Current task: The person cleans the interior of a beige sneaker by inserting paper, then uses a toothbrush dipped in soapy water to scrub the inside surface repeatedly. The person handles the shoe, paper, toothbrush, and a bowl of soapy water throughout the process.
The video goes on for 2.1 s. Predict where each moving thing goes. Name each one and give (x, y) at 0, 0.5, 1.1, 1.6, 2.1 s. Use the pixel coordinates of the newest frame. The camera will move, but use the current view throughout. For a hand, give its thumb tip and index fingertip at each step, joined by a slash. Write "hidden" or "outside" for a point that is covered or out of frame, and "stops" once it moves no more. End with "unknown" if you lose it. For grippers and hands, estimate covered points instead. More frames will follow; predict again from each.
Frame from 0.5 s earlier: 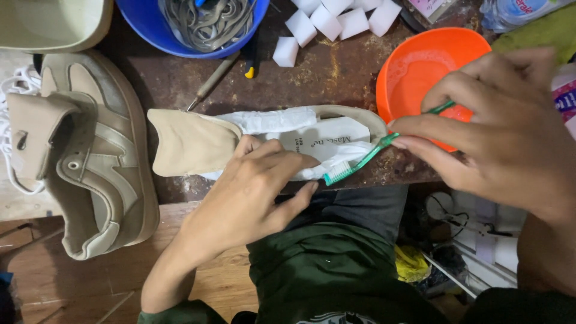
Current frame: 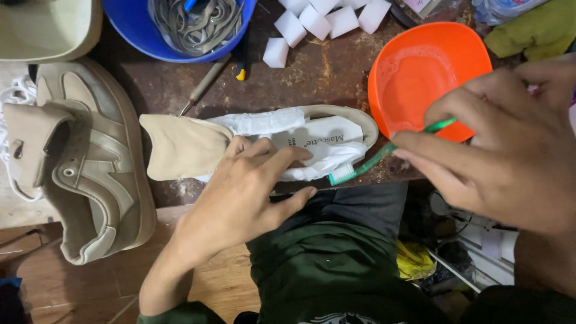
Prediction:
green toothbrush: (390, 148) (373, 149) (365, 163) (351, 169) (363, 172)
left hand: (311, 193)/(305, 160) (310, 199)/(316, 162) (304, 207)/(313, 163) (300, 214)/(313, 163) (306, 214)/(315, 161)
right hand: (393, 155)/(398, 140) (389, 144)/(379, 147) (380, 144)/(375, 161) (364, 153)/(360, 167) (378, 158)/(376, 167)

